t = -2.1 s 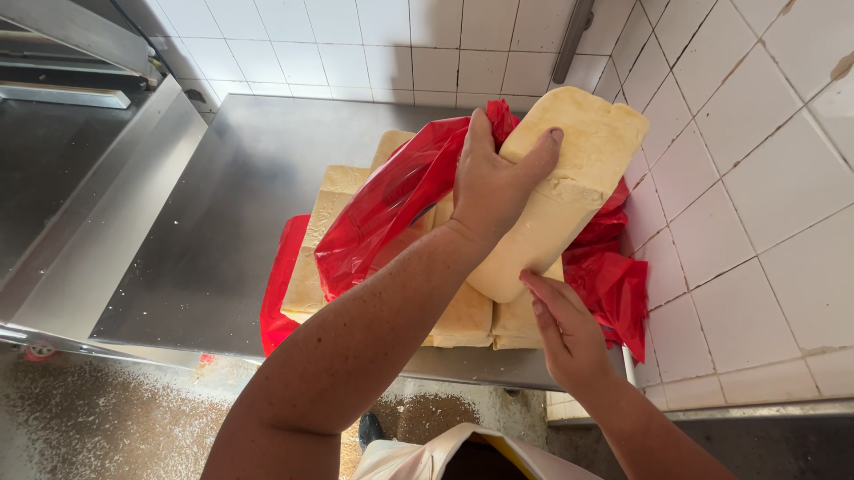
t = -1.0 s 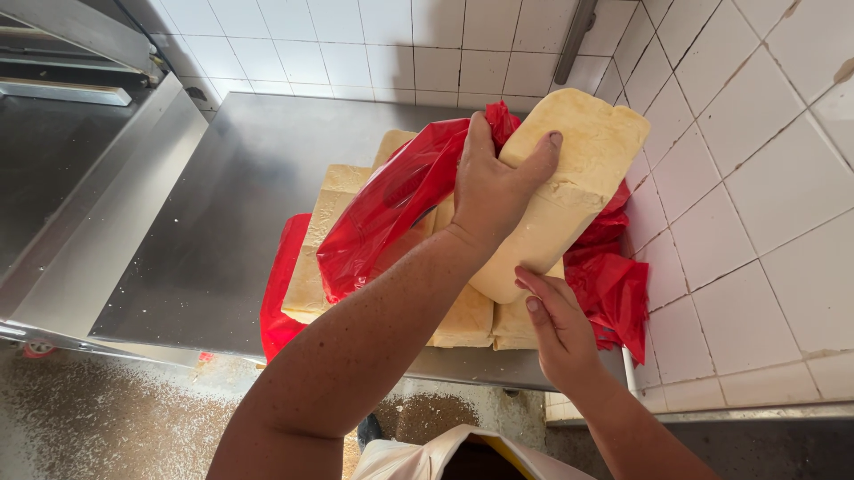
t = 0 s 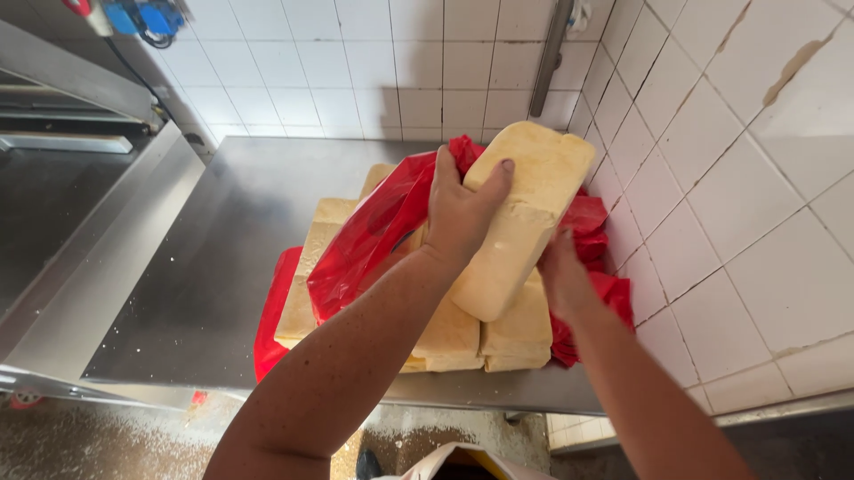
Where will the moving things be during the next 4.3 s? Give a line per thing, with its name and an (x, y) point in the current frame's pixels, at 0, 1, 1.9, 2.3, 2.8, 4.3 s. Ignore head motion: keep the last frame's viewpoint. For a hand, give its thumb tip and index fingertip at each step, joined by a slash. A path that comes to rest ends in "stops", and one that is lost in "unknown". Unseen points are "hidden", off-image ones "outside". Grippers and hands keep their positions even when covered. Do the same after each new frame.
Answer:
pale yellow cheese block: (520, 220) (525, 268) (509, 305) (504, 317) (499, 323) hidden
red plastic bag: (378, 229) (442, 165) (541, 210) (532, 179) (537, 155) (518, 243)
left hand: (516, 166)/(469, 158) (516, 206)/(529, 168) (473, 273)/(464, 262) (449, 284)/(452, 280) (449, 292)/(452, 289) (503, 324)/(470, 241)
right hand: (568, 229)/(522, 212) (567, 185)/(564, 167) (572, 303)/(574, 290) (578, 291)/(566, 284) (565, 307)/(551, 293) (494, 330)/(507, 283)

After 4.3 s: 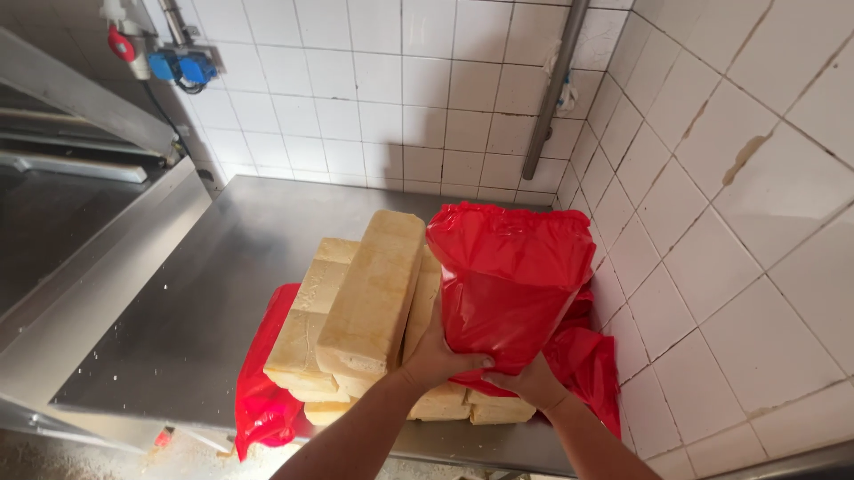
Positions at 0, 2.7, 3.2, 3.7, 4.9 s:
red plastic bag: (507, 287) (228, 345) stops
red plastic bag: (587, 367) (587, 367) (588, 333) (605, 306) (561, 427)
right hand: (481, 373)/(496, 327) (563, 415)/(572, 416) (581, 324)/(584, 327) (635, 326)/(624, 321) unknown

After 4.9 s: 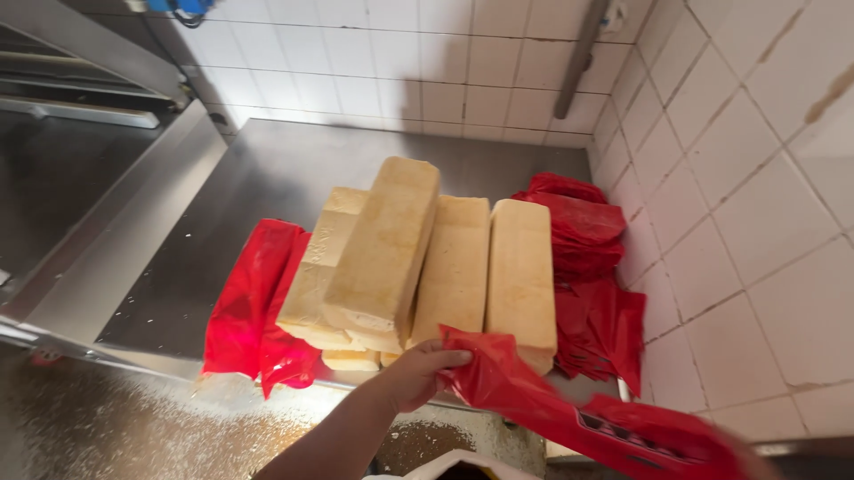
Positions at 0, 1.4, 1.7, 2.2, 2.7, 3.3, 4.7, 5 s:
red plastic bag: (580, 416) (462, 412) (454, 404) (390, 434) (188, 354) (266, 296) (242, 128) (250, 145)
pale yellow cheese block: (386, 243) (386, 243) (386, 243) (386, 243) (386, 243) (367, 235) (348, 199) (372, 218)
left hand: (470, 361)/(474, 362) (456, 442)/(450, 421) (424, 445)/(421, 434) (356, 426)/(368, 418) (317, 368)/(289, 321) (314, 272)/(331, 250) (372, 178)/(361, 133) (393, 198)/(376, 147)

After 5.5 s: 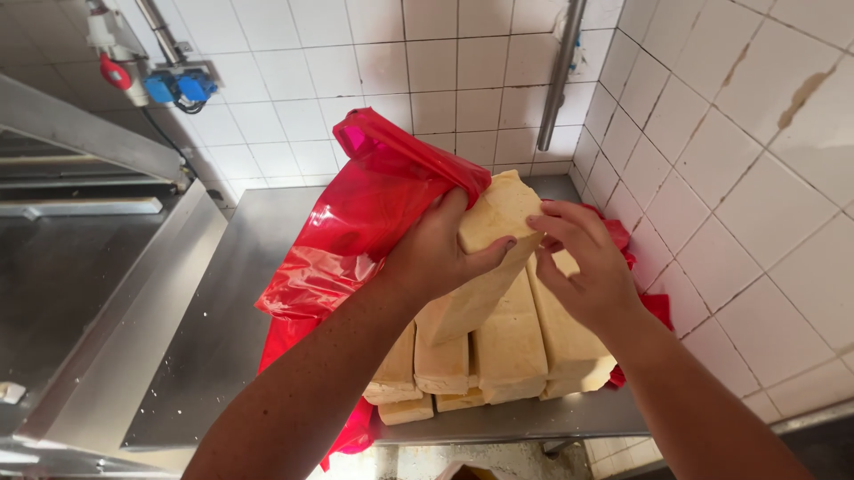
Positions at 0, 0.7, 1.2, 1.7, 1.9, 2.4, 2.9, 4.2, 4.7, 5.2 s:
pale yellow cheese block: (483, 267) (463, 259) (467, 255) (465, 253) stops
left hand: (507, 250)/(482, 204) (492, 249)/(471, 203) stops
right hand: (543, 249)/(536, 219) (525, 235)/(513, 217) (557, 249)/(536, 252) (482, 283)/(474, 275) (481, 283)/(475, 274) (480, 288)/(472, 282) (487, 282)/(476, 273) (487, 287)/(475, 277) (476, 294)/(470, 294) (484, 295)/(475, 278)

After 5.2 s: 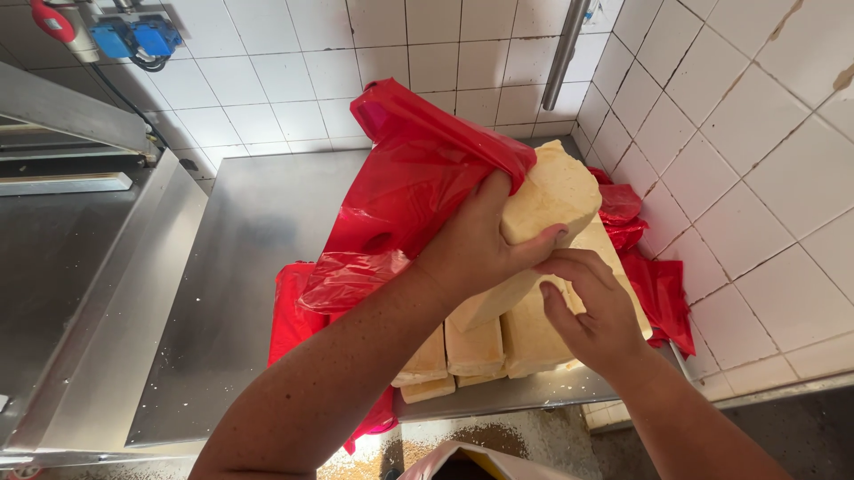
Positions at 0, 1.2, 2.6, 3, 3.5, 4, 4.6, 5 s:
left hand: (559, 240)/(529, 189) (550, 230)/(518, 189) (541, 235)/(512, 187) (542, 230)/(513, 183) (542, 230)/(512, 182) (548, 234)/(520, 188) (555, 233)/(526, 191) (552, 230)/(531, 187)
right hand: (546, 286)/(537, 268) (518, 313)/(529, 308) (520, 288)/(532, 284) (542, 274)/(526, 262) (545, 270)/(525, 253) (525, 288)/(542, 292) (544, 243)/(562, 200) (553, 253)/(560, 202)

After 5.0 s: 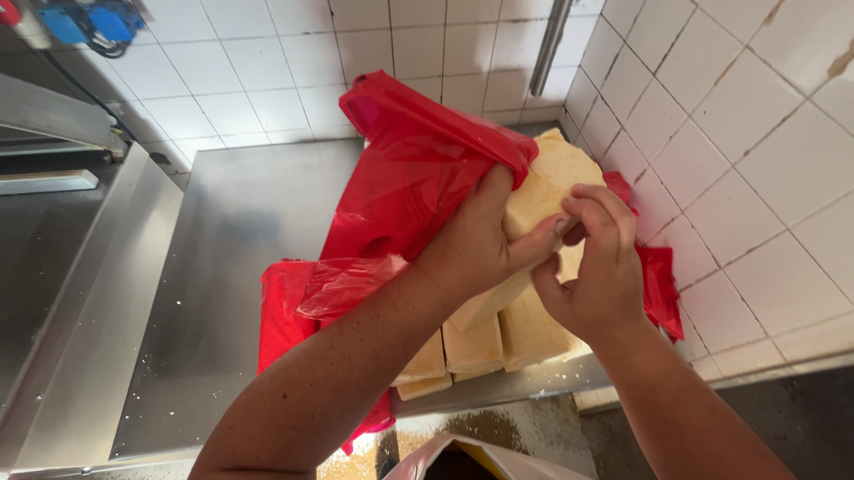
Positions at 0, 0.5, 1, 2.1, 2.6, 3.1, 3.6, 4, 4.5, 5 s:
red plastic bag: (402, 180) (406, 178) (411, 176) (413, 176) (406, 182) (329, 226) (354, 270) (386, 277) (400, 209) (393, 213)
pale yellow cheese block: (528, 224) (532, 224) (538, 224) (536, 226) (541, 237) (564, 250) (583, 316) (582, 317) (544, 230) (541, 229)
left hand: (561, 231)/(536, 184) (565, 228)/(540, 180) (571, 234)/(545, 183) (570, 229)/(544, 174) (584, 238)/(552, 168) (445, 222)/(426, 221) (427, 314)/(419, 292) (485, 327)/(475, 306) (567, 230)/(525, 191) (559, 230)/(518, 188)
right hand: (559, 253)/(569, 201) (565, 248)/(579, 205) (561, 270)/(547, 259) (545, 319)/(532, 319) (553, 272)/(597, 203) (659, 254)/(703, 225) (675, 383)/(734, 321) (659, 382)/(727, 330) (565, 265)/(592, 197) (554, 255)/(589, 192)

